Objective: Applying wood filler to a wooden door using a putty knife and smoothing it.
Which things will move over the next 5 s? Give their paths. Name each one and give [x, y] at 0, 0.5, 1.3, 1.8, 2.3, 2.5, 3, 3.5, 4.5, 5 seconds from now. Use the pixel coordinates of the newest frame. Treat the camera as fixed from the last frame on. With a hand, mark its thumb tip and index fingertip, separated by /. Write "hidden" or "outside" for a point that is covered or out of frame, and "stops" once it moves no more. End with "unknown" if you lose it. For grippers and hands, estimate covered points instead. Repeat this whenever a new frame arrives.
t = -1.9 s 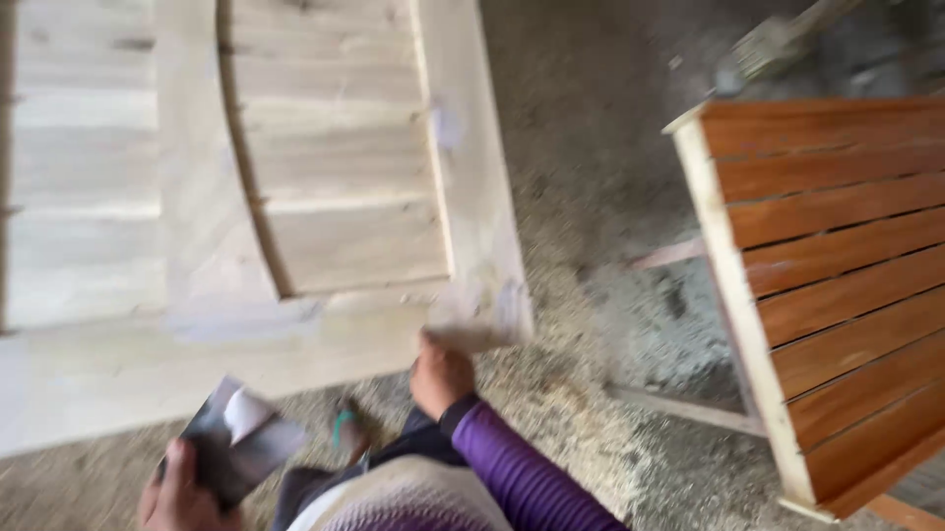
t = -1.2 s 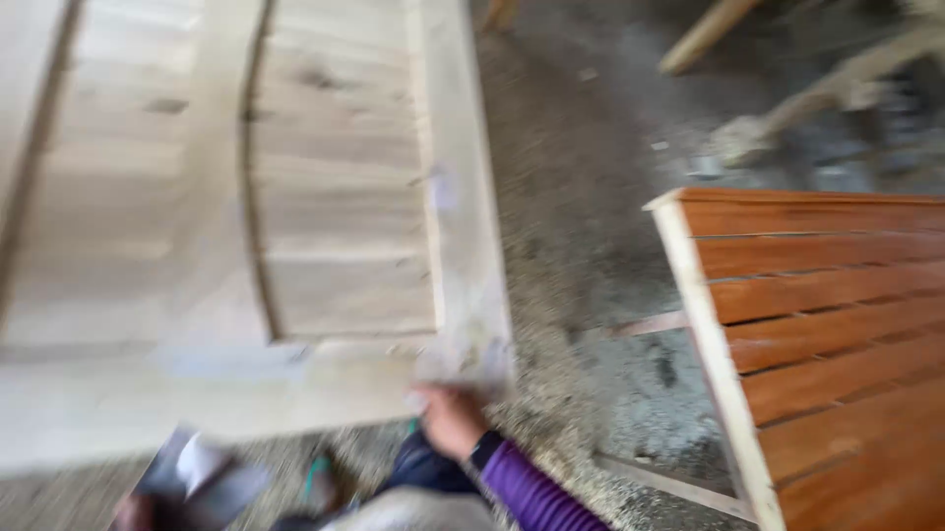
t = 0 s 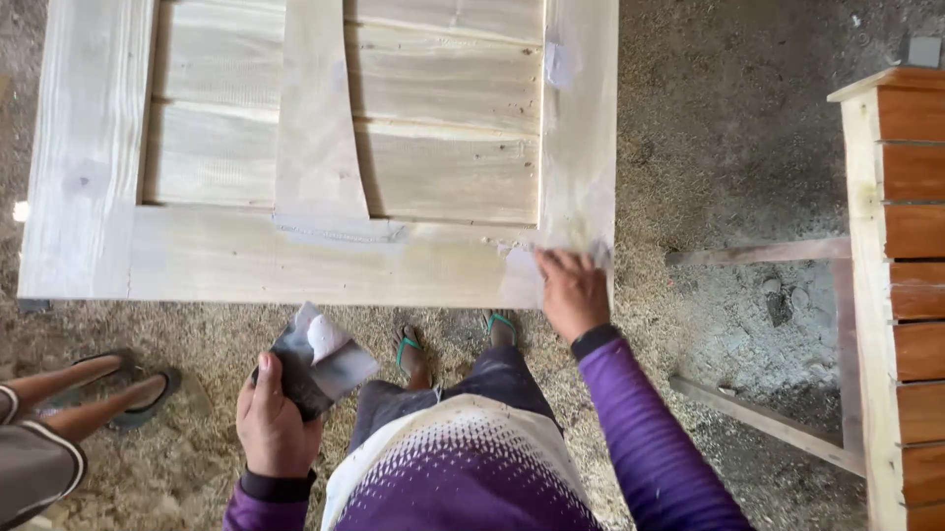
dark metal scraper blade with a blob of filler: [317, 363] [287, 373] [338, 347] [397, 358] [421, 393] [449, 396] [508, 375] [564, 417] [581, 447] [592, 438]
smaller blue-grey metal putty blade: [569, 260] [521, 319] [575, 325] [588, 241] [572, 267] [533, 334] [593, 321] [582, 259] [586, 287] [627, 257]
left hand: [257, 357]/[286, 347] [229, 361]/[265, 351] [282, 338]/[311, 326] [345, 366]/[368, 350] [369, 413]/[396, 399] [406, 413]/[425, 383] [486, 384]/[492, 356] [539, 443]/[545, 414] [559, 478]/[559, 444] [569, 472]/[573, 437]
right hand: [549, 277]/[536, 252] [531, 346]/[505, 312] [586, 332]/[568, 305] [609, 260]/[573, 257] [594, 283]/[565, 285] [580, 339]/[533, 344] [626, 334]/[589, 347] [609, 270]/[577, 279] [616, 295]/[582, 308] [651, 262]/[619, 274]

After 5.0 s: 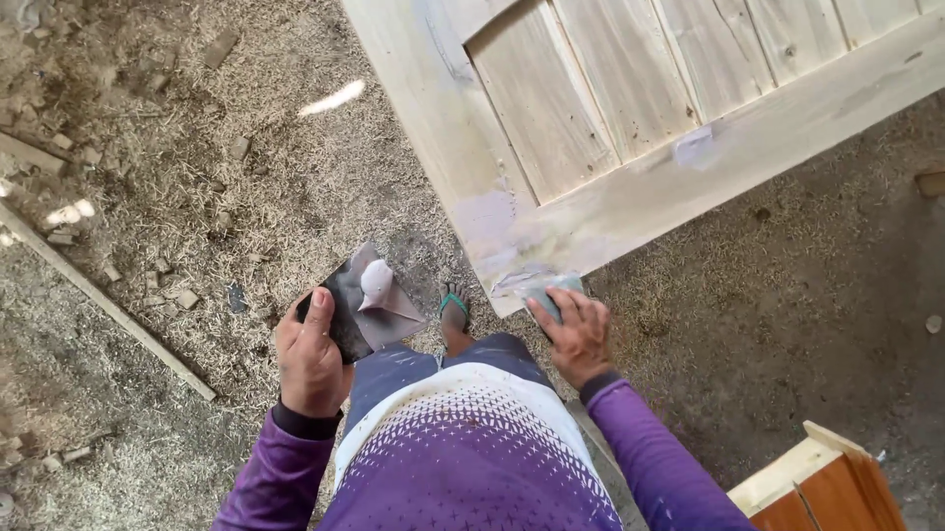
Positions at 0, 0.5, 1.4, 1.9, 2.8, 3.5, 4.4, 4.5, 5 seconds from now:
dark metal scraper blade with a blob of filler: [363, 304] [367, 307] [324, 291] [258, 266] outside outside outside outside outside
smaller blue-grey metal putty blade: [552, 299] [533, 295] [517, 313] [524, 308] [266, 47] outside outside outside [420, 50]
left hand: [317, 291]/[354, 287] [324, 288]/[361, 280] [282, 267]/[322, 264] [197, 248]/[242, 244] [187, 62]/outside outside outside outside outside
right hand: [560, 326]/[533, 299] [530, 332]/[510, 297] [503, 347]/[494, 299] [529, 328]/[515, 292] [274, 18]/outside outside outside outside [392, 58]/[421, 26]

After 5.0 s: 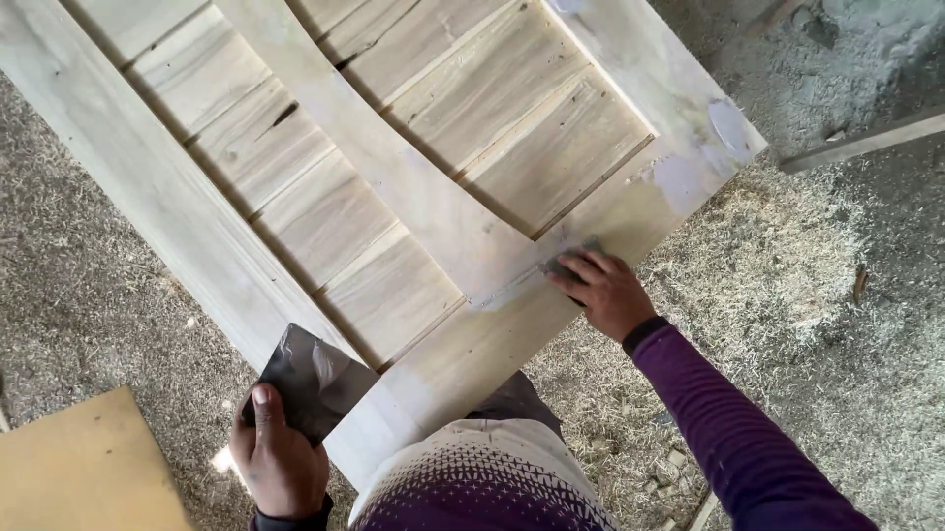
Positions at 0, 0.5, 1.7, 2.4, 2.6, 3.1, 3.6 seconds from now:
dark metal scraper blade with a blob of filler: [313, 383] [310, 390] [302, 407] [255, 417] [227, 404] outside [11, 326]
smaller blue-grey metal putty blade: [573, 265] [543, 274] [506, 297] [525, 296] [457, 346] [124, 459] outside
left hand: [256, 387]/[287, 369] [251, 389]/[285, 372] [244, 407]/[275, 387] [188, 427]/[225, 403] [168, 420]/[201, 396] [16, 518]/outside outside/[16, 316]
right hand: [586, 289]/[551, 270] [555, 301]/[525, 285] [499, 322]/[498, 282] [526, 304]/[523, 281] [458, 342]/[457, 319] [131, 451]/[142, 389] outside

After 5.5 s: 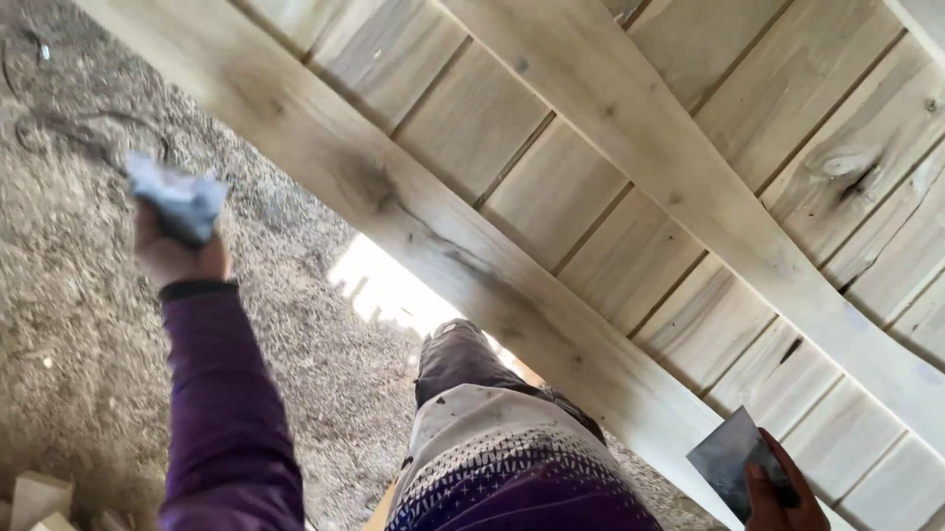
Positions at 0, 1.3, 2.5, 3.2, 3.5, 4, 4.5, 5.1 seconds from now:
dark metal scraper blade with a blob of filler: [177, 199] [806, 379] [719, 319] [707, 302] [724, 303] [807, 334] [841, 415] [813, 358]
smaller blue-grey metal putty blade: [738, 463] [834, 443] [815, 383] [841, 352] [808, 364] [805, 426] [868, 459] [938, 434]
left hand: [157, 196]/[164, 169] [820, 354]/[793, 358] [717, 289]/[716, 305] [705, 271]/[706, 284] [723, 273]/[721, 290] [800, 334]/[788, 318] [814, 434]/[844, 420] [815, 309]/[810, 326]
right hand: [751, 469]/[763, 447] [817, 471]/[812, 434] [797, 410]/[793, 383] [837, 366]/[830, 343] [799, 391]/[783, 366] [814, 433]/[803, 401] [908, 473]/[879, 423] [914, 461]/[923, 430]

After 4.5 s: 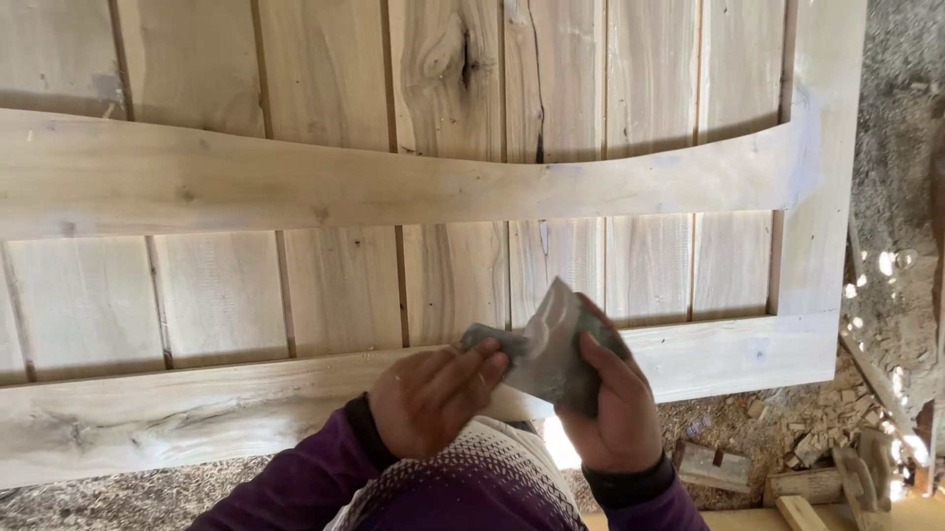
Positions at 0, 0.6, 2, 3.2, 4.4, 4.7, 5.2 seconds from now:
dark metal scraper blade with a blob of filler: [495, 347] [417, 332] [456, 308] [457, 322] stops
smaller blue-grey metal putty blade: [561, 351] [539, 325] [566, 123] [565, 76] [567, 12] [554, 35] [578, 121]
left hand: [484, 383]/[494, 354] [369, 300]/[410, 296] [411, 318]/[429, 310] [416, 329]/[429, 319] [408, 328]/[419, 315] [415, 328]/[427, 316] [412, 333]/[426, 322]
right hand: [585, 346]/[563, 302] [549, 356]/[517, 339] [598, 144]/[559, 154] [597, 93]/[558, 109] [598, 15]/[563, 13] [566, 47]/[538, 31] [598, 139]/[563, 133]

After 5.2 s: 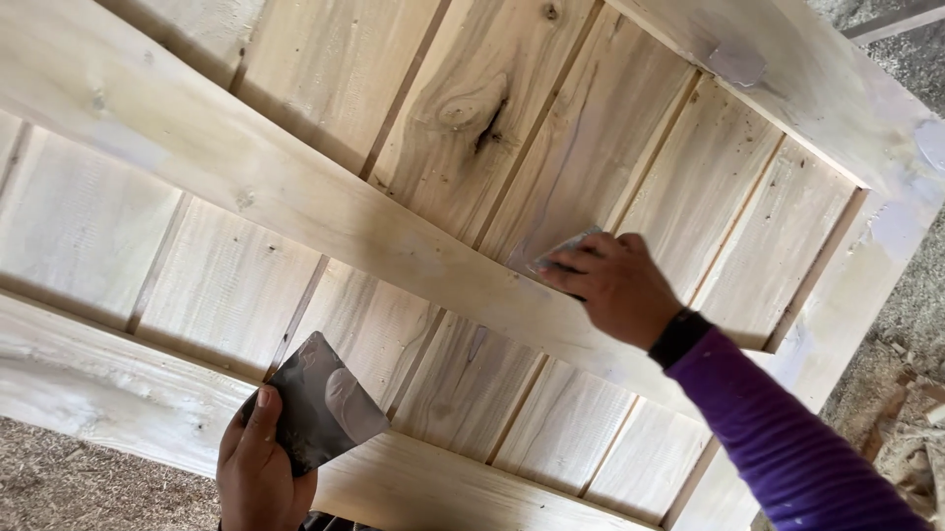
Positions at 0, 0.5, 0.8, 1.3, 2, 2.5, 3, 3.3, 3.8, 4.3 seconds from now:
dark metal scraper blade with a blob of filler: [317, 403] [313, 416] [318, 407] [316, 404] [343, 308] [322, 265] [264, 329] [259, 349] [252, 369] [247, 378]
smaller blue-grey metal putty blade: [567, 255] [546, 241] [553, 243] [559, 146] [518, 147] [446, 267] [504, 135] [525, 110] [545, 108] [508, 134]
left hand: [260, 391]/[291, 380] [253, 404]/[284, 391] [258, 398]/[289, 394] [264, 391]/[295, 382] [288, 308]/[324, 323] [261, 272]/[300, 272] [194, 329]/[240, 314] [194, 357]/[236, 345] [183, 372]/[223, 358] [182, 384]/[220, 366]
right hand: [578, 284]/[545, 259] [559, 263]/[523, 258] [566, 280]/[529, 273] [581, 178]/[539, 179] [533, 171]/[499, 171] [468, 283]/[426, 282] [522, 176]/[487, 167] [545, 148]/[507, 155] [573, 133]/[528, 137] [544, 177]/[504, 172]

